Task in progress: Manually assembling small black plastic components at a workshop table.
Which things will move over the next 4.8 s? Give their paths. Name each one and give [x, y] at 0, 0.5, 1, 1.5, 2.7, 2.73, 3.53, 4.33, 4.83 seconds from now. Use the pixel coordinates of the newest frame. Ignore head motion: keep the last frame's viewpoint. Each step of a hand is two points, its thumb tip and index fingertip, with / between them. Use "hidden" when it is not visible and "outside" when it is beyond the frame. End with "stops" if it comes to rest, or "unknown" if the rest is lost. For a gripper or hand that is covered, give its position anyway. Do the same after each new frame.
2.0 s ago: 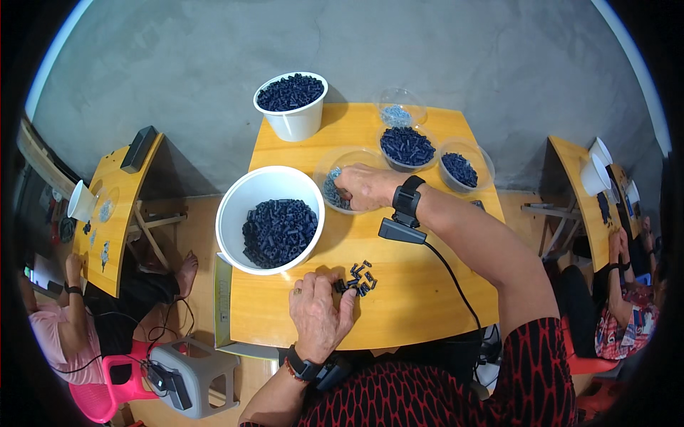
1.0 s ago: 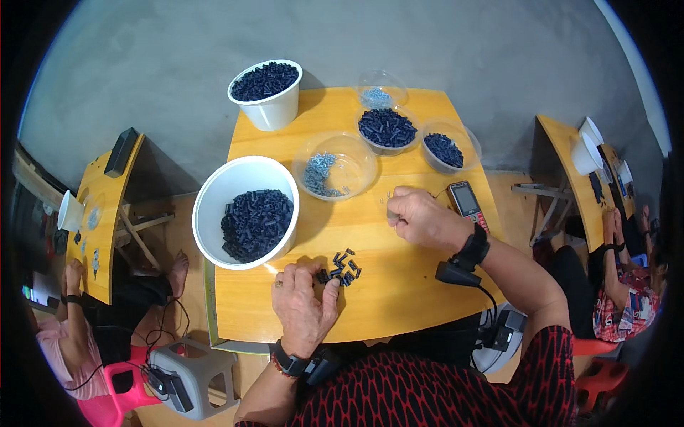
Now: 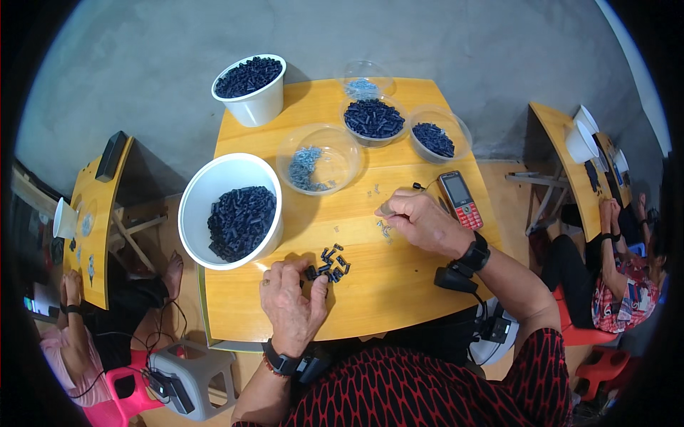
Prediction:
right hand: [389, 222]/[385, 218] [385, 227]/[389, 227] [345, 246]/[336, 242] [329, 249]/[328, 246] [347, 225]/[347, 223] [354, 217]/[354, 214] [393, 233]/[382, 228] [401, 234]/[391, 236] [401, 232]/[389, 234]

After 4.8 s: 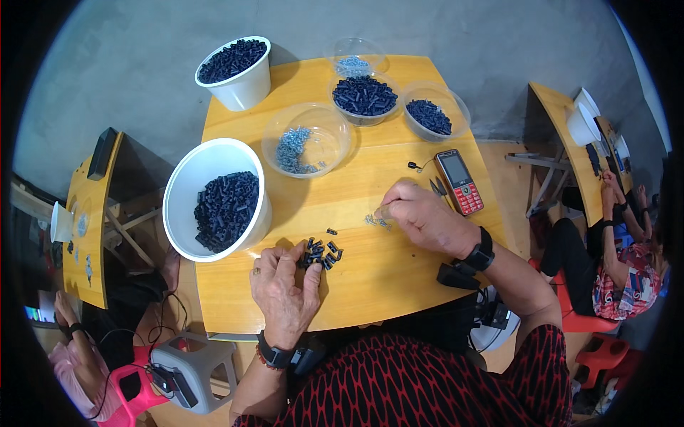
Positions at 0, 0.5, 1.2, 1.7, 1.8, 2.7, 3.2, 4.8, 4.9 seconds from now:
black plastic housing: hidden hidden hidden [292, 272] [292, 272] [285, 282] [315, 292] [332, 300] [332, 299]
tiny metal spring: hidden hidden hidden hidden hidden [362, 283] [338, 290] [332, 298] [332, 298]
left hand: [314, 269]/[302, 248] [313, 269]/[301, 248] [298, 265]/[294, 251] [277, 261]/[280, 249] [273, 257]/[275, 248] [287, 284]/[279, 276] [303, 290]/[305, 286] [331, 302]/[325, 300] [332, 303]/[324, 301]
right hand: [397, 214]/[384, 217] [400, 222]/[392, 218] [398, 204]/[397, 201] [385, 201]/[390, 198] [394, 195]/[398, 193] [376, 285]/[371, 284] [349, 288]/[343, 284] [343, 298]/[339, 297] [342, 301]/[338, 299]

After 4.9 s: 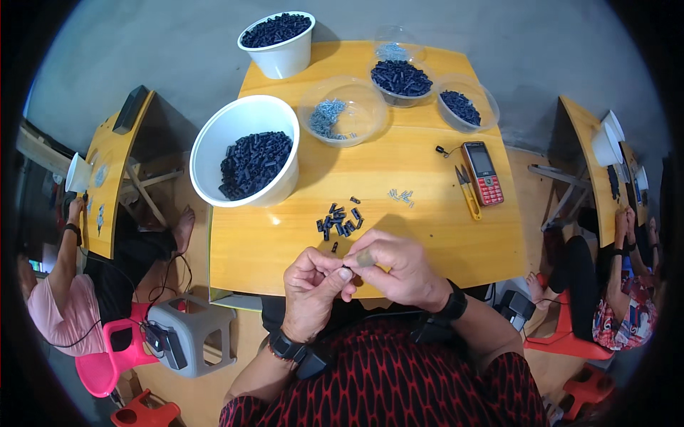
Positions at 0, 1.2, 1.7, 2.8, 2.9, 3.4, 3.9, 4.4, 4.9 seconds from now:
black plastic housing: [346, 266] [307, 241] [337, 254] [341, 259] [342, 260] [343, 264] [338, 257] [355, 265] hidden
small black plastic insert: hidden hidden [356, 242] [345, 251] [345, 252] [343, 252] [340, 253] hidden hidden
left hand: [345, 270]/[338, 267] [309, 244]/[304, 237] [337, 258]/[332, 253] [339, 261]/[340, 259] [340, 262]/[340, 260] [343, 266]/[339, 262] [336, 262]/[337, 259] [348, 265]/[351, 269] [352, 268]/[354, 271]
right hand: [356, 268]/[352, 266] [352, 256]/[349, 253] [362, 242]/[354, 236] [351, 250]/[345, 246] [351, 250]/[346, 248] [349, 259]/[344, 259] [350, 265]/[341, 243] [358, 280]/[355, 254] [356, 284]/[352, 260]

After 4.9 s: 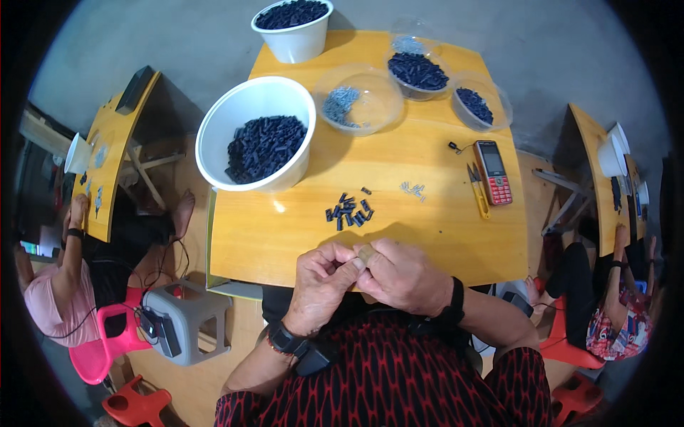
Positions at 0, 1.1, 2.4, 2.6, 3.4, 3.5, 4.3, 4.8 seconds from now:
black plastic housing: [339, 224] [339, 224] [336, 233] [354, 248] hidden hidden [361, 254] [345, 241]
tiny metal spring: hidden hidden [407, 239] [404, 241] hidden hidden [364, 252] hidden
left hand: [359, 260]/[360, 264] [211, 267]/[212, 271] [339, 239]/[331, 238] [355, 253]/[348, 249] [363, 257]/[355, 258] [362, 259]/[354, 260] [360, 255]/[352, 258] [341, 243]/[339, 245]
right hand: [362, 277]/[359, 253] [430, 216]/[433, 212] [423, 246]/[416, 242] [413, 243]/[413, 237] [389, 258]/[390, 253] [386, 261]/[387, 255] [381, 256]/[379, 255] [384, 222]/[383, 221]

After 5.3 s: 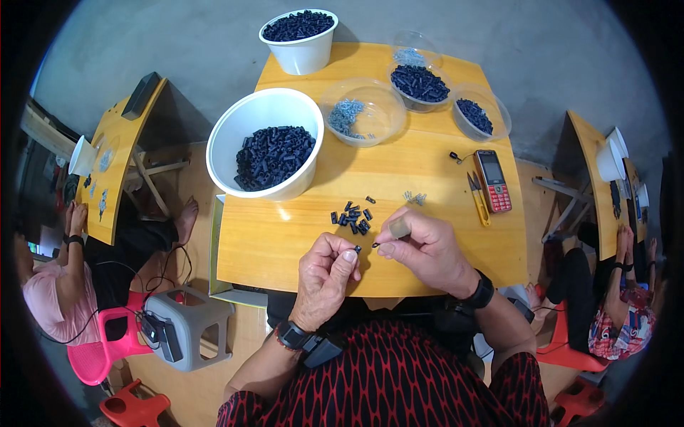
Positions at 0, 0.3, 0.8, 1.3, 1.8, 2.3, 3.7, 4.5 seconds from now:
right hand: [385, 247]/[383, 242] [376, 249]/[372, 241] [373, 252]/[367, 245] [372, 252]/[368, 246] [374, 250]/[368, 243] [372, 255]/[372, 245] stops

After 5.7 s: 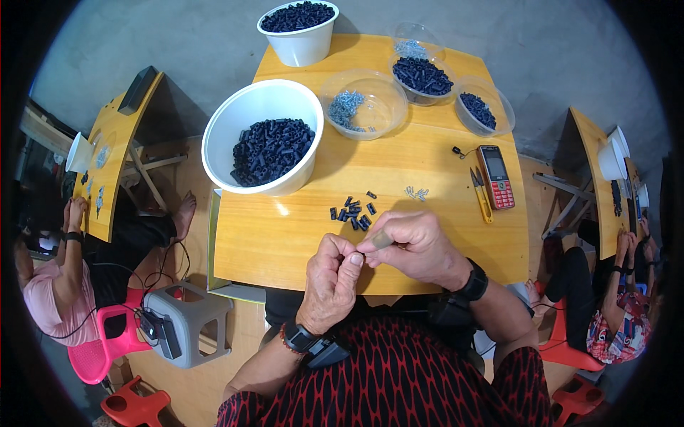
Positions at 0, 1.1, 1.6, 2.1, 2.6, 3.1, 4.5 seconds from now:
black plastic housing: hidden [371, 260] [368, 261] [203, 227] hidden hidden hidden
black plastic housing: hidden hidden hidden [372, 207] [384, 219] [367, 257] [365, 256]
left hand: [358, 252]/[352, 257] [365, 260]/[365, 267] [364, 259]/[362, 264] [207, 230]/[209, 236] [203, 253]/[199, 255] [349, 265]/[344, 254] [361, 258]/[362, 252]
right hand: [372, 254]/[366, 249] [367, 272]/[379, 256] [366, 269]/[375, 263] [377, 211]/[384, 209] [390, 225]/[391, 220] [374, 260]/[373, 251] [419, 218]/[423, 214]

